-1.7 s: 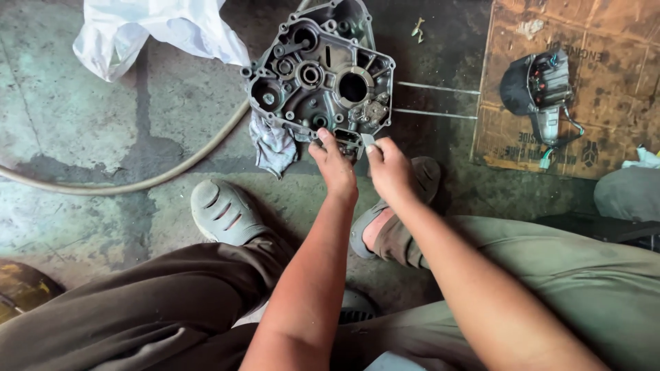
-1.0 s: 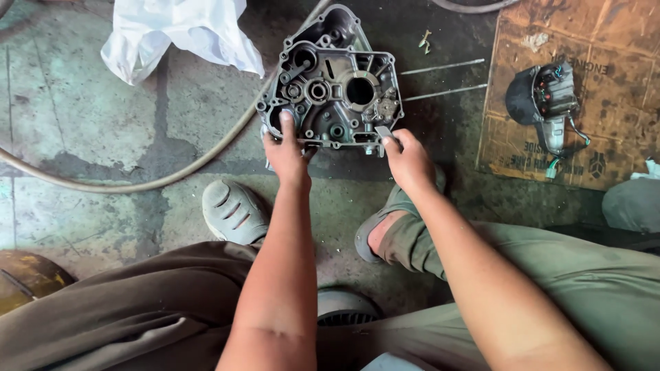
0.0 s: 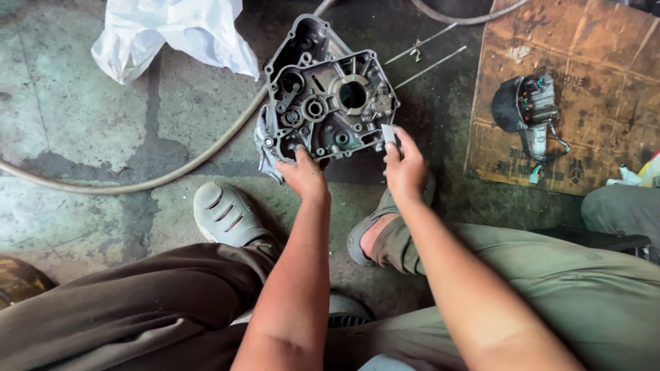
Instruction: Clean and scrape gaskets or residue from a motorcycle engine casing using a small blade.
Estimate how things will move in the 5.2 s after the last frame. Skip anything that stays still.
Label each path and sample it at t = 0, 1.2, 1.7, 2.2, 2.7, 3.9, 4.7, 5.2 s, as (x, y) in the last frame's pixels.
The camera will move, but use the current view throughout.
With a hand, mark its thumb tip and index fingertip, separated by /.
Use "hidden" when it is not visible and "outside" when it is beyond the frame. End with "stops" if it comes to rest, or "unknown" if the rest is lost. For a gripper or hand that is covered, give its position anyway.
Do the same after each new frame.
flat metal scraper blade: (389, 135) (355, 150) (369, 141) (384, 134) (368, 141) (349, 142) (354, 141) (355, 138)
dark engine side cover: (307, 43) (307, 43) (307, 43) (307, 43) (307, 43) (295, 40) (289, 48) (289, 48)
left hand: (298, 145)/(287, 149) (301, 147)/(290, 152) (301, 145)/(289, 149) (304, 144)/(294, 149) (306, 146)/(294, 152) (308, 145)/(301, 156) stops
right hand: (383, 147)/(387, 129) (364, 157)/(365, 146) (370, 153)/(373, 137) (377, 148)/(381, 132) (366, 152)/(373, 133) (352, 151)/(355, 133) stops

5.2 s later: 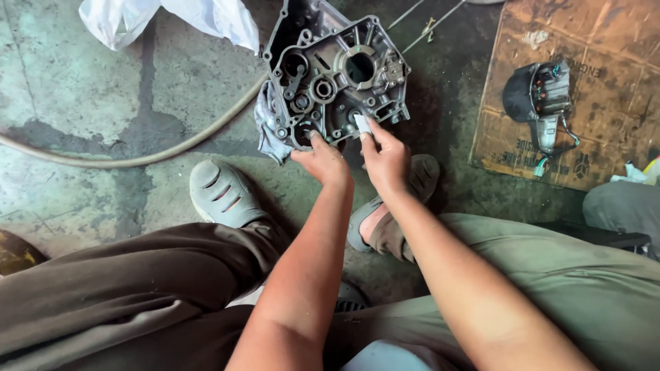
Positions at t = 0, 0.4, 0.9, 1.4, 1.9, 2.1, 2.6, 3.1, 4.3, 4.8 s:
flat metal scraper blade: (363, 125) (365, 130) (364, 141) (367, 139) (365, 141) (361, 142) (349, 143) (372, 126) (356, 139) (360, 143)
dark engine side cover: (302, 23) (302, 23) (302, 23) (302, 23) (302, 23) (302, 23) (302, 23) (302, 23) (284, 36) (282, 37)
left hand: (314, 132)/(303, 142) (315, 133)/(303, 143) (316, 133)/(304, 144) (315, 132)/(304, 142) (315, 133)/(304, 143) (315, 132)/(304, 144) (317, 132)/(303, 146) (266, 111)/(264, 123) (276, 121)/(296, 127) (278, 123)/(299, 131)
right hand: (364, 134)/(368, 116) (365, 140)/(368, 119) (365, 150)/(369, 131) (368, 149)/(372, 131) (368, 150)/(372, 132) (366, 150)/(369, 133) (359, 150)/(360, 133) (374, 137)/(377, 118) (358, 150)/(361, 131) (361, 152)/(362, 136)

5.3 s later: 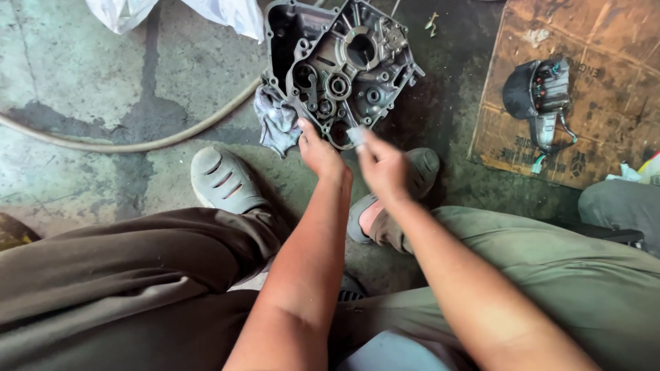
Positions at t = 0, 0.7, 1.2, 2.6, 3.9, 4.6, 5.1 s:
flat metal scraper blade: (357, 137) (372, 132) (369, 132) (370, 131) (373, 133) (373, 129) (368, 133)
left hand: (298, 122)/(315, 123) (303, 125)/(320, 124) (303, 127)/(318, 126) (305, 125)/(321, 121) (311, 125)/(330, 128) (306, 124)/(320, 125) (306, 126)/(323, 125)

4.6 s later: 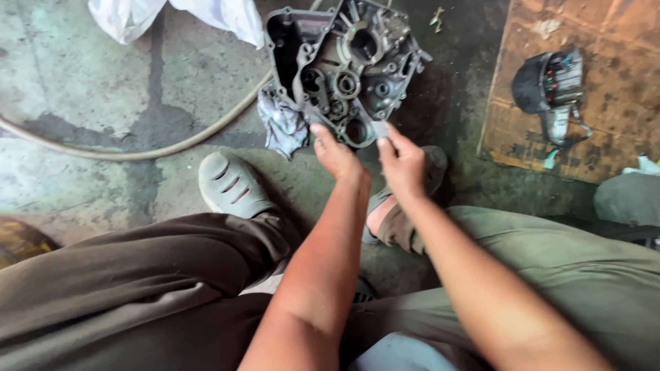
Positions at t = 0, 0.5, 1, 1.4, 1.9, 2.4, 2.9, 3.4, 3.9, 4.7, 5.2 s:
silver engine crankcase half: (357, 73) (357, 76) (356, 77) (362, 75) (344, 74) (342, 69) (343, 70) (360, 58) (378, 44) outside outside
flat metal scraper blade: (379, 130) (375, 133) (365, 140) (383, 131) (359, 130) (376, 136) (372, 3) (332, 41) (503, 54) hidden hidden
dark engine side cover: (292, 41) (292, 41) (292, 41) (292, 41) (292, 41) (292, 41) (291, 20) (313, 35) stops
left hand: (312, 127)/(327, 126) (312, 128)/(329, 126) (312, 129)/(328, 125) (315, 129)/(331, 124) (303, 123)/(318, 122) (316, 107)/(312, 116) (313, 101)/(303, 105) (323, 96)/(305, 101) (331, 85)/(324, 82) (595, 14)/outside (645, 87)/(621, 32)
right hand: (374, 142)/(377, 127) (377, 140)/(378, 122) (374, 146)/(377, 129) (376, 145)/(378, 132) (367, 142)/(370, 123) (387, 147)/(379, 140) (374, 18)/outside (344, 57)/(342, 14) (499, 39)/(498, 22) unknown

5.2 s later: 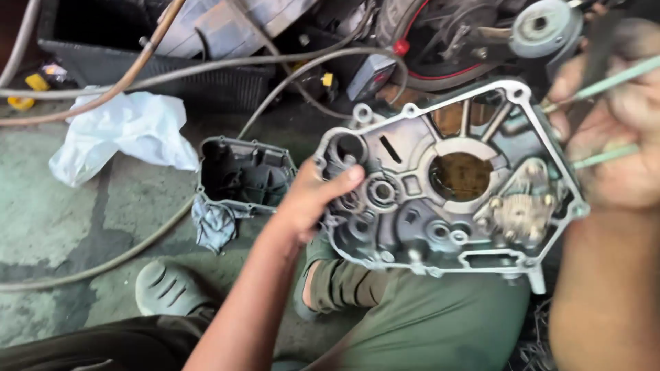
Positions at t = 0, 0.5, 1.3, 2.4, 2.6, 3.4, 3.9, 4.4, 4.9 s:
silver engine crankcase half: (438, 188) (435, 156) (306, 47) (297, 41) (302, 41) (313, 43) (314, 39) (314, 42) (297, 35)
flat metal scraper blade: (598, 57) (504, 107) (364, 182) (351, 186) (338, 178) (342, 169) (336, 174) (333, 173) (348, 171)
left hand: (361, 177)/(364, 152) (372, 170)/(372, 154) (237, 120)/(240, 99) (241, 118)/(238, 97) (251, 117)/(236, 97) (256, 113)/(245, 98) (258, 111)/(250, 97) (254, 109)/(246, 95) (229, 106)/(227, 91)
right hand: (630, 99)/(602, 57) (569, 230)/(569, 217) (377, 196)/(370, 168) (361, 204)/(358, 167) (349, 194)/(345, 154) (352, 187)/(349, 150) (347, 191)/(344, 153) (343, 192)/(336, 150) (362, 189)/(350, 153)

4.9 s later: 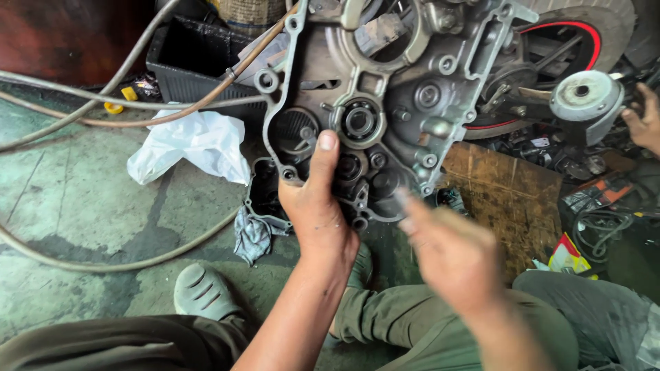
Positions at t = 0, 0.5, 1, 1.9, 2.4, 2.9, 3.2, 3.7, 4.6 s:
silver engine crankcase half: (387, 93) (403, 87) (404, 86) (414, 91) (404, 90) (385, 69) (405, 80) (414, 125) (374, 143)
flat metal scraper blade: (404, 201) (430, 202) (532, 122) (481, 144) (488, 179) (486, 212) (446, 222) (472, 204) (523, 170)
left hand: (328, 137)/(321, 127) (335, 142)/(329, 123) (347, 144)/(329, 128) (367, 146)/(343, 135) (336, 144)/(333, 129) (298, 139)/(318, 124) (319, 151)/(331, 130) (323, 145)/(350, 134) (342, 180)/(346, 150)
right hand: (414, 218)/(409, 186) (443, 216)/(432, 196) (565, 136)/(571, 129) (509, 139)/(506, 122) (498, 187)/(501, 158) (484, 211)/(486, 186) (450, 186)/(460, 131) (461, 186)/(478, 147) (519, 184)/(535, 148)

